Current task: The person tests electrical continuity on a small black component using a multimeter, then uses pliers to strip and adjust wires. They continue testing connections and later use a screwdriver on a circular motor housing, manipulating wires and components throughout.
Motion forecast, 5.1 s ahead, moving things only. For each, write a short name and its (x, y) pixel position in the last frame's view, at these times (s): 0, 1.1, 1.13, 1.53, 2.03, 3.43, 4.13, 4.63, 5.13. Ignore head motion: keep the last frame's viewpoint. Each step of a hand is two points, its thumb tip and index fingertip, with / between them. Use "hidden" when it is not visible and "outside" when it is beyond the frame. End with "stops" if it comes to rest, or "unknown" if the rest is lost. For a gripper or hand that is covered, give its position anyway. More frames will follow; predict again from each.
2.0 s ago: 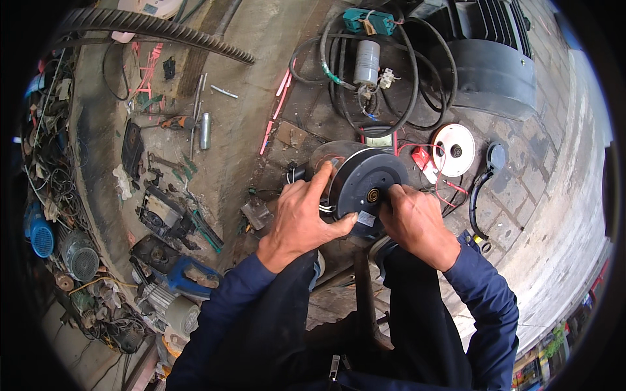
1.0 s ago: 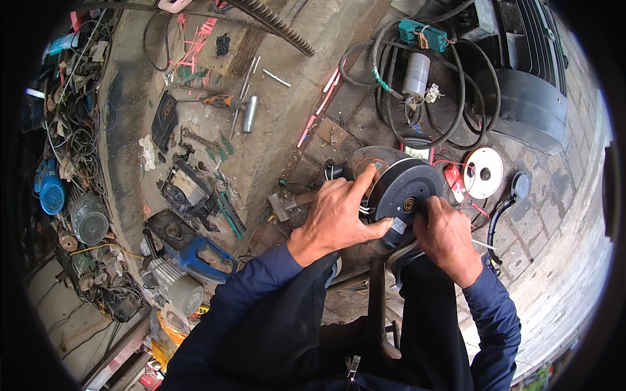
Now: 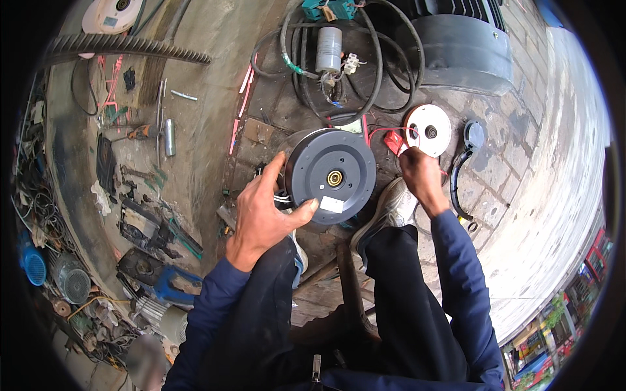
stainless steel electric kettle: (305, 161) (309, 162) (308, 163) (304, 162) (305, 163) (295, 170) (304, 165) (290, 165) (311, 165)
round black kettle base cover: (333, 177) (342, 168) (342, 169) (344, 173) (348, 169) (312, 173) (319, 175) (333, 177) (384, 153)
left hand: (309, 204)/(281, 153) (324, 215)/(290, 153) (324, 215)/(289, 153) (327, 215)/(293, 153) (324, 207)/(289, 152) (289, 195)/(263, 152) (300, 205)/(267, 155) (290, 211)/(268, 151) (287, 206)/(266, 150)
right hand: (402, 156)/(405, 156) (341, 191)/(349, 185) (341, 191)/(348, 186) (343, 192)/(348, 188) (357, 192)/(355, 184) (418, 175)/(419, 177) (351, 175)/(359, 155) (373, 172)/(375, 163) (407, 169)/(394, 168)

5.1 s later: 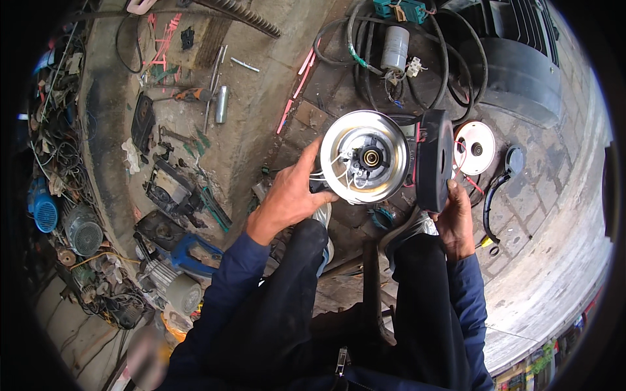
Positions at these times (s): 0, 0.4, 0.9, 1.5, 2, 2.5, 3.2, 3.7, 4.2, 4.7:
stainless steel electric kettle: (363, 158) (361, 150) (332, 138) (327, 141) (324, 135) (326, 143) (341, 147) (343, 148) stops
round black kettle base cover: (434, 161) (443, 169) (396, 216) (359, 220) (366, 220) stops
left hand: (332, 195)/(320, 135) (337, 189)/(318, 133) (290, 145)/(292, 127) (280, 142)/(287, 131) (312, 156)/(287, 118) (348, 207)/(308, 137) (379, 231)/(373, 192) (379, 233)/(372, 195) (389, 240)/(381, 199) (373, 232)/(365, 199)
right hand: (452, 181)/(439, 178) (450, 189)/(440, 191) (421, 216)/(420, 215) (380, 217)/(391, 200) (381, 177)/(383, 156) (385, 149)/(368, 141) (395, 136)/(378, 126) (394, 137)/(381, 129) (395, 141)/(380, 134) (394, 142)/(384, 136)

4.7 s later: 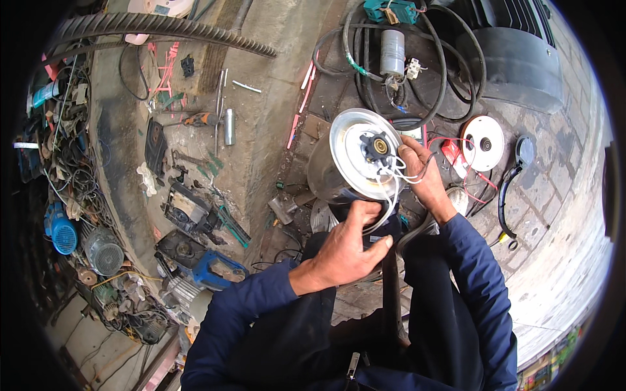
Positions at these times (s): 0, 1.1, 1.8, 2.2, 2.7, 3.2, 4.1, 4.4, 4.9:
stainless steel electric kettle: (354, 161) (351, 151) (341, 145) (333, 142) (331, 142) (336, 142) (348, 147) (347, 141) (348, 142)
red multimeter probe: (486, 181) (486, 181) (486, 181) (486, 181) (486, 181) (483, 177) (433, 177) (366, 152) (357, 141)
black multimeter probe: hidden hidden hidden hidden hidden (480, 190) (484, 178) (406, 156) (394, 144)
left hand: (387, 239)/(377, 207) (327, 152)/(311, 122) (310, 143)/(310, 123) (300, 140)/(300, 123) (300, 141)/(301, 125) (304, 144)/(306, 126) (321, 146)/(325, 138) (329, 148)/(327, 140) (333, 151)/(335, 145)
right hand: (401, 147)/(391, 141) (394, 139)/(389, 124) (480, 195)/(478, 199) (477, 221)/(476, 223) (479, 209)/(479, 213) (489, 174)/(484, 181) (465, 175)/(452, 162) (372, 152)/(370, 142) (363, 145)/(365, 137)

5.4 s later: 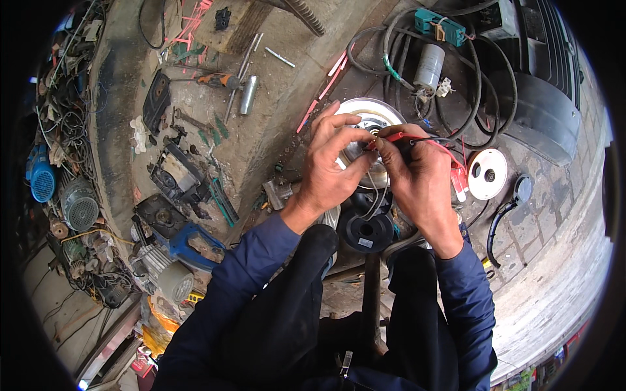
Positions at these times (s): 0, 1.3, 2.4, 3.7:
red multimeter probe: (388, 140) (373, 135) (372, 130) (374, 127)
black multimeter probe: (403, 148) (405, 132) (412, 126) (490, 115)
right hand: (382, 145)/(387, 148) (417, 123)/(408, 122) (417, 120)/(407, 115) (531, 127)/(512, 99)

